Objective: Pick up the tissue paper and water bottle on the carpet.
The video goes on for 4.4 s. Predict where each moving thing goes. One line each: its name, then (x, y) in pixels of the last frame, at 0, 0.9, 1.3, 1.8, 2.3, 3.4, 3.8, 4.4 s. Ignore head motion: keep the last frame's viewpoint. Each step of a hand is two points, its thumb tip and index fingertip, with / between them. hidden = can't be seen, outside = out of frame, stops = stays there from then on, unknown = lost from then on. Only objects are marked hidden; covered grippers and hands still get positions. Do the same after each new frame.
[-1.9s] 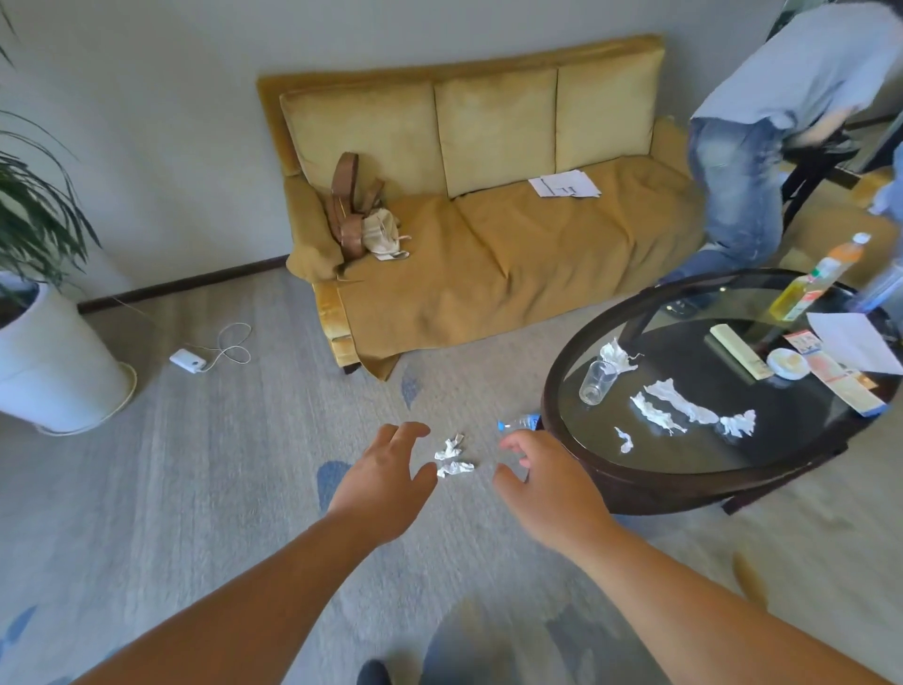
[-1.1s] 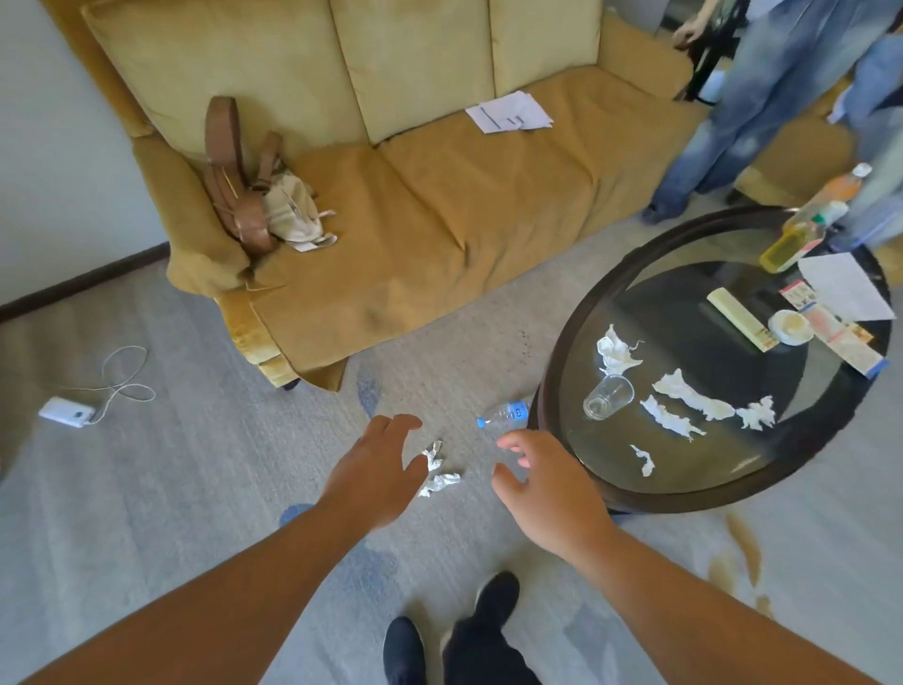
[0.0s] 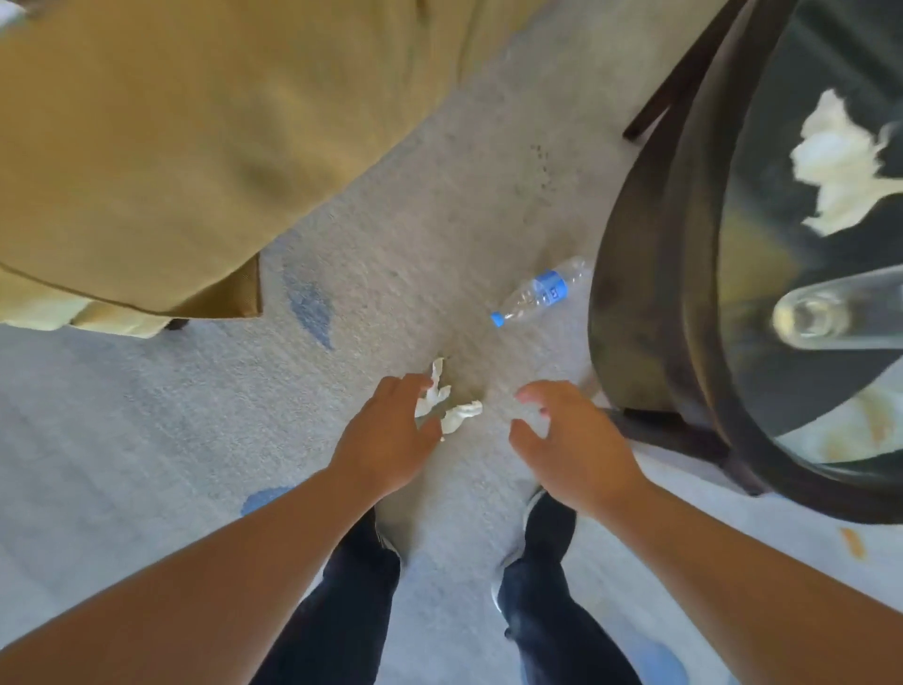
crumpled white tissues: (446, 404) (446, 404) (439, 384) (439, 371) (468, 406) (461, 368) (459, 350) (455, 351)
left hand: (443, 409)/(431, 373) (439, 397)/(438, 365) (433, 398)/(436, 377) (435, 376)/(441, 368) (460, 414)/(460, 412) (452, 366)/(453, 364) (453, 349)/(457, 334) (451, 353)/(456, 338)
right hand: (509, 415)/(510, 383) (478, 376)/(479, 359) (482, 370)/(482, 354) (482, 364)/(482, 347) (487, 361)/(488, 346) (490, 355)/(492, 338) (506, 314)/(525, 304) (523, 274)/(570, 294)

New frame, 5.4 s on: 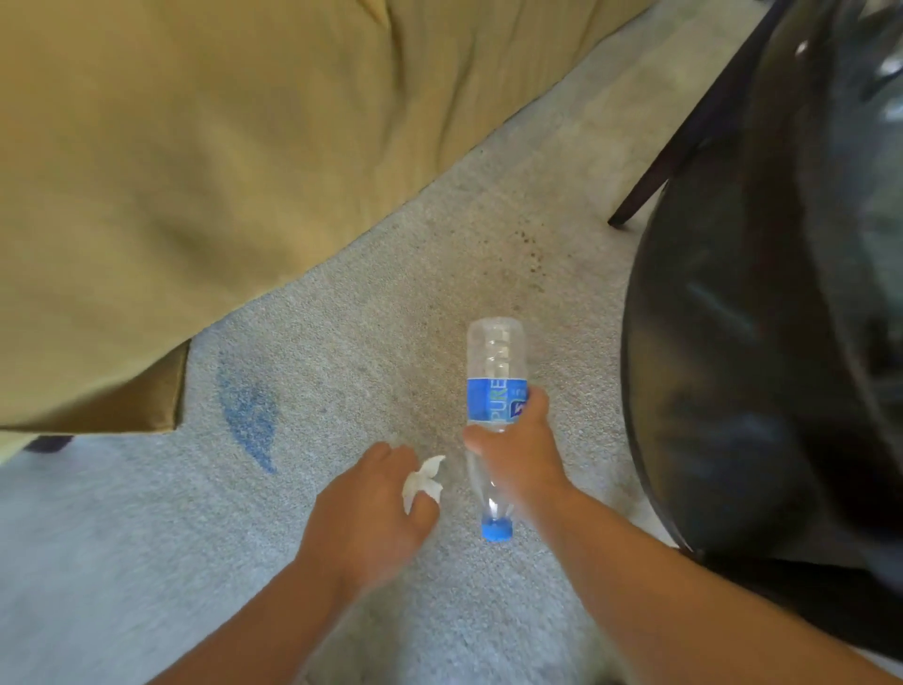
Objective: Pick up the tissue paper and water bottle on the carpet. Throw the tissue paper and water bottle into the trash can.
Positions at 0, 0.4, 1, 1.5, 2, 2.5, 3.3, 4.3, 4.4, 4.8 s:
crumpled white tissues: (422, 483) (305, 585) hidden hidden hidden hidden hidden hidden hidden hidden
clear plastic water bottle with blue label: (497, 417) (628, 427) hidden hidden hidden hidden hidden hidden hidden hidden
left hand: (431, 477)/(421, 476) (306, 477)/(297, 523) unknown
right hand: (467, 430)/(504, 389) (527, 464)/(627, 329) unknown

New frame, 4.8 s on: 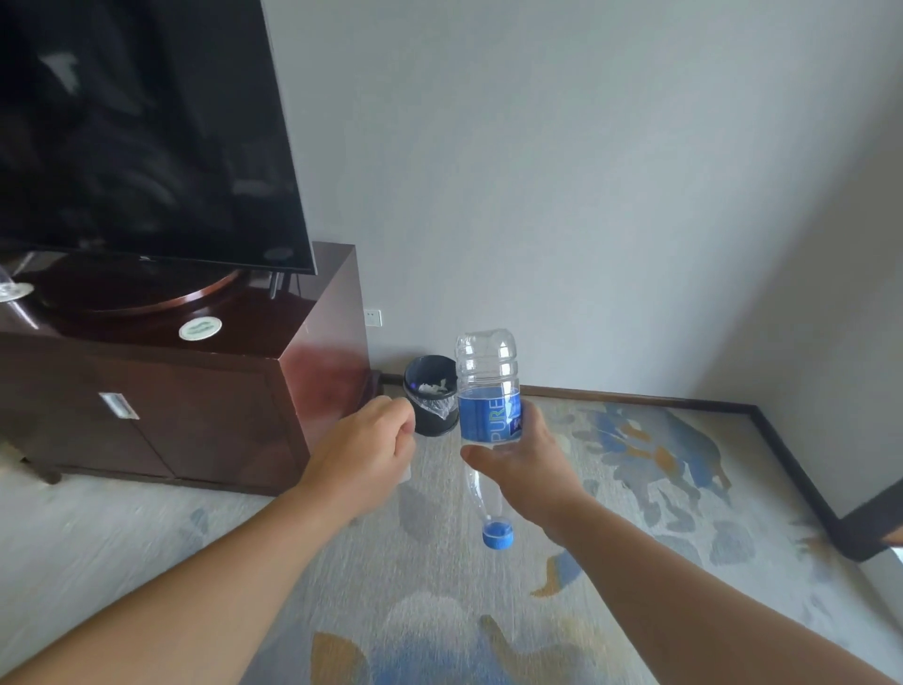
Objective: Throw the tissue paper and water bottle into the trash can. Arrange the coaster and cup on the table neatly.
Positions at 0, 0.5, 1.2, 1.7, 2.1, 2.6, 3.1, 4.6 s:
crumpled white tissues: (406, 473) (431, 345) (415, 260) (426, 268) (423, 309) (428, 334) hidden hidden
clear plastic water bottle with blue label: (490, 427) (488, 355) (473, 308) (464, 313) (460, 349) (439, 376) (425, 381) (425, 381)
left hand: (398, 427)/(401, 438) (425, 313)/(426, 323) (413, 260)/(417, 255) (419, 270)/(424, 263) (420, 311)/(421, 304) (426, 334)/(422, 328) (424, 301)/(420, 295) (306, 210)/(285, 198)
right hand: (463, 444)/(494, 409) (472, 323)/(491, 305) (445, 253)/(460, 245) (451, 255)/(460, 250) (443, 298)/(450, 291) (440, 328)/(447, 316) (442, 288)/(443, 286) (332, 203)/(323, 192)

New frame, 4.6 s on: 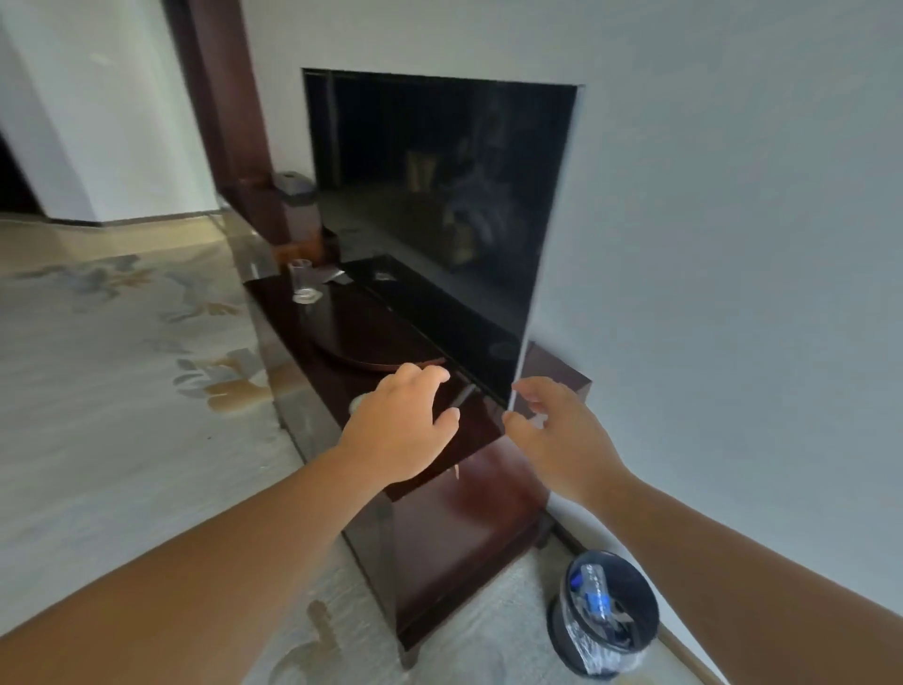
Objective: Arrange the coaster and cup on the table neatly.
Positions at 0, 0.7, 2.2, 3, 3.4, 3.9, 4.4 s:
round white coaster with green logo: (358, 404) (358, 404) (358, 404) (358, 404) (372, 410) (362, 387) (304, 301)
left hand: (458, 400)/(450, 364) (248, 500)/(221, 457) (231, 398)/(223, 377) (302, 389)/(299, 377) (306, 389)/(303, 379) (295, 358)/(292, 346) (243, 280)/(239, 266)
right hand: (505, 404)/(510, 376) (317, 471)/(312, 428) (298, 392)/(303, 374) (361, 408)/(375, 392) (363, 417)/(384, 393) (371, 376)/(366, 378) (308, 287)/(305, 290)

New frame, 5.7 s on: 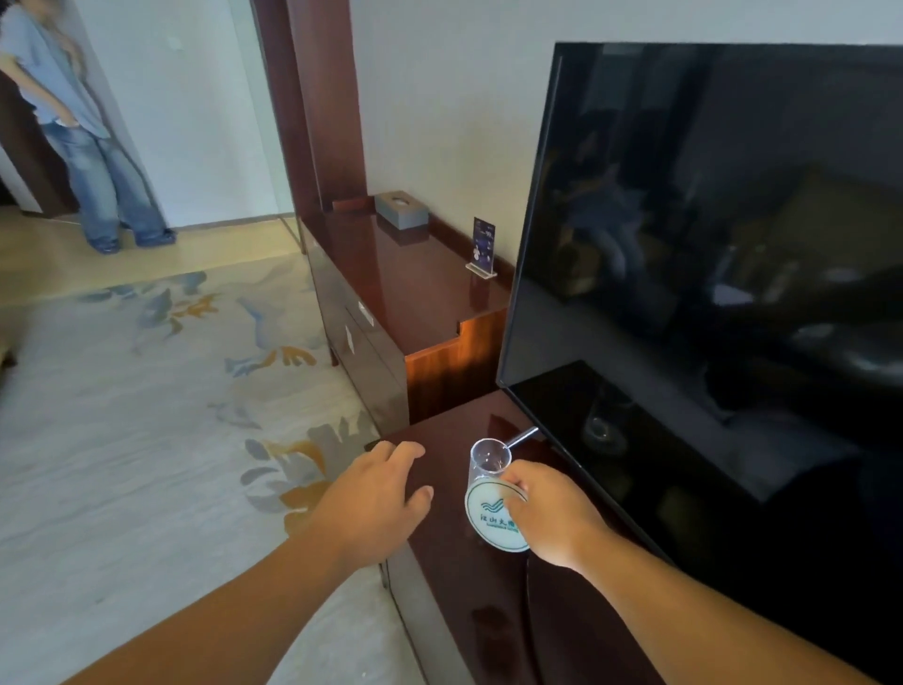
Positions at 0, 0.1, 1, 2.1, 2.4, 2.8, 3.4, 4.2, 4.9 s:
round white coaster with green logo: (499, 514) (502, 502) (527, 495) (374, 325) (297, 288) (281, 267) (321, 224) (360, 219) (420, 226)
clear drinking glass: (490, 465) (490, 465) (493, 473) (309, 322) (244, 289) (239, 269) (288, 228) (336, 210) (403, 213)
left hand: (432, 471)/(427, 431) (440, 459)/(435, 424) (494, 485)/(493, 437) (321, 314)/(295, 291) (248, 277)/(226, 257) (241, 255)/(223, 237) (292, 213)/(281, 198) (333, 196)/(335, 184) (402, 201)/(407, 192)
right hand: (502, 487)/(498, 492) (507, 476)/(503, 481) (541, 484)/(535, 477) (381, 307)/(376, 308) (301, 275)/(297, 272) (285, 255)/(279, 250) (323, 217)/(320, 211) (367, 209)/(364, 209) (428, 220)/(424, 218)

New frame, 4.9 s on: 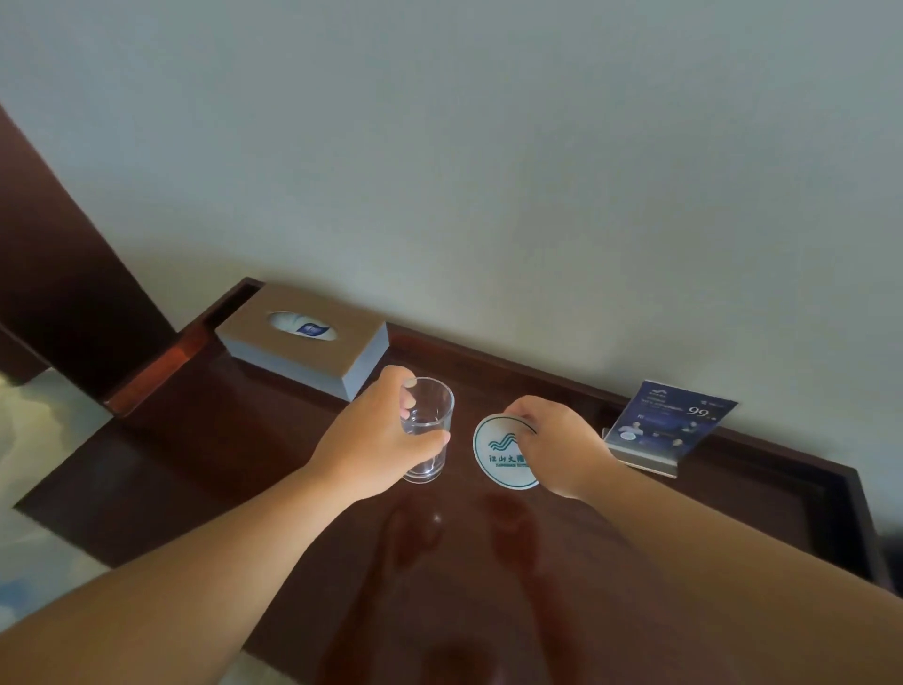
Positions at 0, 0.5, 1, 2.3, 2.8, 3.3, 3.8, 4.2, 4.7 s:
round white coaster with green logo: (508, 452) (529, 436) (538, 416) (538, 416) (543, 428) stops
clear drinking glass: (425, 428) (450, 392) (452, 382) (506, 387) (553, 391) (555, 395) stops
left hand: (446, 428)/(418, 375) (463, 394)/(453, 348) (464, 383)/(457, 339) (522, 393)/(510, 349) (566, 402)/(554, 353) (569, 407)/(557, 357) (566, 413)/(554, 357) (561, 401)/(549, 334) (559, 380)/(550, 333)
right hand: (526, 430)/(501, 423) (552, 422)/(532, 411) (561, 403)/(546, 392) (534, 443)/(550, 407) (554, 447)/(576, 416) (558, 447)/(583, 414) (557, 446)/(580, 413) (565, 429)/(579, 404) (576, 410)/(602, 376)

